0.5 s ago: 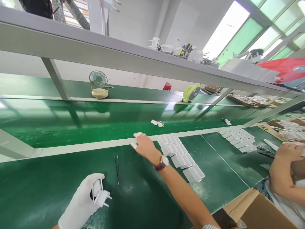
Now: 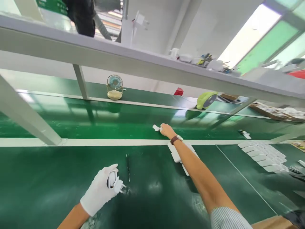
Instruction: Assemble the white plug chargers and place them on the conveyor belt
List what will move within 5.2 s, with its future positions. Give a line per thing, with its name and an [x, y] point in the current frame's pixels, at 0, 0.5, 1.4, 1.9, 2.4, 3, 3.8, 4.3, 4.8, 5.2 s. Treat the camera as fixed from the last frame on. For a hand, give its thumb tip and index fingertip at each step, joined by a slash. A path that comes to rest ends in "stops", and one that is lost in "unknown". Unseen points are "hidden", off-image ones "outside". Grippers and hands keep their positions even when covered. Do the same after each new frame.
white plug charger: [115, 182] [116, 185] [116, 185] [116, 184] [102, 175] [93, 174] [99, 175] [108, 171] stops
circuit board with white plug cap: [159, 128] [146, 160] [149, 157] stops
black tweezers: [128, 167] [128, 167] [128, 167] [128, 167] [128, 167] [127, 172] [129, 174] [136, 180] [131, 200] [129, 194]
left hand: [117, 178]/[116, 166] [118, 182]/[117, 167] [116, 183]/[114, 174] [117, 184]/[114, 177] [108, 170]/[104, 163] [91, 159]/[97, 168] [96, 164]/[101, 169] [112, 173]/[117, 161] [111, 155]/[114, 162] [108, 158]/[120, 164]
right hand: [158, 129]/[160, 126] [144, 167]/[142, 155] [120, 194]/[122, 195] [122, 191]/[122, 192] [133, 171]/[123, 170] [125, 172]/[122, 167] [125, 176]/[120, 175] [125, 184]/[119, 180] [119, 205]/[114, 206] [117, 200]/[112, 197]

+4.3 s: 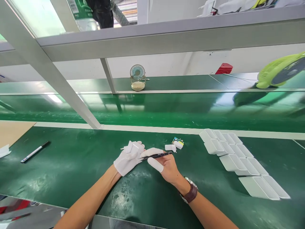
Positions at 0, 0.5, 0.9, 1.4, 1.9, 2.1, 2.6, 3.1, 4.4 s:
black tweezers: [157, 156] [151, 172] [151, 170] [155, 162] [152, 161] [150, 161] [151, 161] [150, 162] [159, 152]
left hand: [137, 151]/[141, 143] [135, 137]/[138, 143] [133, 140]/[144, 146] [132, 140]/[139, 144] [132, 141]/[138, 145] [133, 142]/[138, 145] [134, 142]/[140, 146] [134, 142]/[139, 146] [129, 141]/[134, 143]
right hand: [147, 159]/[143, 156] [143, 176]/[138, 173] [141, 171]/[137, 167] [146, 162]/[143, 155] [145, 160]/[141, 154] [144, 160]/[140, 155] [144, 160]/[140, 156] [144, 161]/[140, 157] [151, 152]/[149, 150]

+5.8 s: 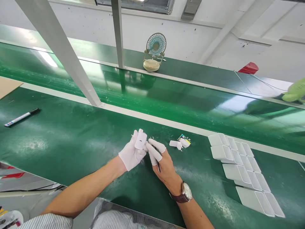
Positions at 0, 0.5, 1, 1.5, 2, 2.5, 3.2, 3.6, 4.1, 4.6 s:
white plug charger: [141, 140] [142, 138] [144, 142] [140, 136] [146, 139] [146, 138] [147, 142] [148, 145] [149, 148] [147, 145]
black tweezers: [157, 162] [157, 159] hidden hidden hidden hidden hidden [166, 145] [166, 145] hidden
left hand: [136, 131]/[145, 136] [147, 139]/[144, 135] [145, 144]/[149, 138] [142, 143]/[142, 126] [139, 140]/[140, 131] [134, 135]/[136, 128] [154, 146]/[156, 135] [153, 139]/[154, 136] [150, 141]/[154, 139] [150, 141]/[153, 137]
right hand: [153, 154]/[147, 143] [152, 154]/[147, 142] [151, 155]/[149, 141] [143, 147]/[143, 134] [151, 147]/[143, 138] [149, 142]/[143, 134] [161, 142]/[154, 141] [161, 142]/[152, 142] [158, 142]/[150, 142] [159, 142]/[152, 141]

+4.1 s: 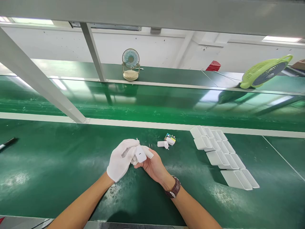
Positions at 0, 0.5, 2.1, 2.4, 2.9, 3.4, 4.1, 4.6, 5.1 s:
white plug charger: [140, 154] [140, 153] [28, 101] stops
circuit board with white plug cap: [168, 141] [168, 141] [160, 145] stops
black tweezers: [151, 147] hidden [68, 138] [64, 141] [65, 138] [57, 140] hidden hidden [56, 141]
white charger casing: [214, 158] [214, 158] [214, 158] [214, 158] [214, 158] [214, 158] [216, 161] [217, 163] [128, 136]
left hand: [134, 147]/[138, 144] [134, 147]/[137, 143] [69, 140]/[74, 134] [62, 142]/[67, 137] [60, 141]/[64, 138] [56, 141]/[58, 139] [195, 157]/[199, 154] [217, 173]/[224, 173] [139, 137]/[138, 137]
right hand: [142, 146]/[136, 148] [143, 147]/[138, 146] [160, 146]/[159, 145] [159, 149]/[165, 150] [161, 149]/[165, 151] [161, 150]/[160, 144] unknown

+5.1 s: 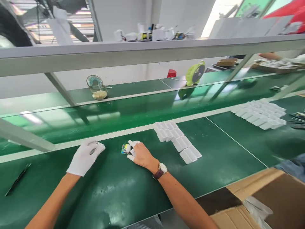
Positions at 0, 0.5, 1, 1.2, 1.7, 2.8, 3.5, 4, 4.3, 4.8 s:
circuit board with white plug cap: [127, 149] [126, 144] [110, 156] [109, 157] [107, 159] [107, 160] [103, 159] [100, 158] [100, 156] [100, 153]
white charger casing: [95, 149] [101, 158] [105, 161] [105, 161] [105, 163] [104, 163] [103, 163] [105, 161] [106, 158] [107, 158]
left hand: [102, 146]/[103, 147] [102, 167]/[101, 147] [106, 165]/[103, 151] [107, 164]/[103, 151] [107, 164]/[104, 151] [105, 162]/[104, 152] [102, 159]/[104, 153] [100, 163]/[99, 148] [102, 165]/[96, 147] [95, 160]/[91, 155]
right hand: [128, 155]/[128, 140] [126, 147]/[124, 137] [113, 160]/[108, 149] [112, 162]/[106, 150] [111, 163]/[103, 151] [110, 164]/[103, 152] [110, 161]/[103, 157] [109, 160]/[101, 157] [109, 160]/[101, 156] [109, 158]/[102, 154]

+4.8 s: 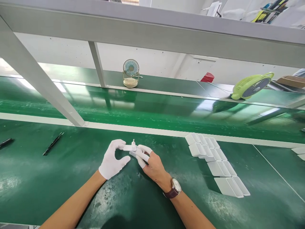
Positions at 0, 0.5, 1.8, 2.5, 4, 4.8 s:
white charger casing: [136, 153] [136, 153] [135, 153] [136, 153] [133, 159] [136, 159]
left hand: [127, 154]/[124, 146] [133, 160]/[128, 138] [131, 152]/[131, 139] [131, 152]/[131, 139] [131, 154]/[135, 150] [128, 153]/[134, 151]
right hand: [140, 156]/[134, 148] [138, 158]/[133, 151] [137, 159]/[138, 153] [139, 158]/[137, 148] [137, 153]/[131, 155] [138, 153]/[132, 156]

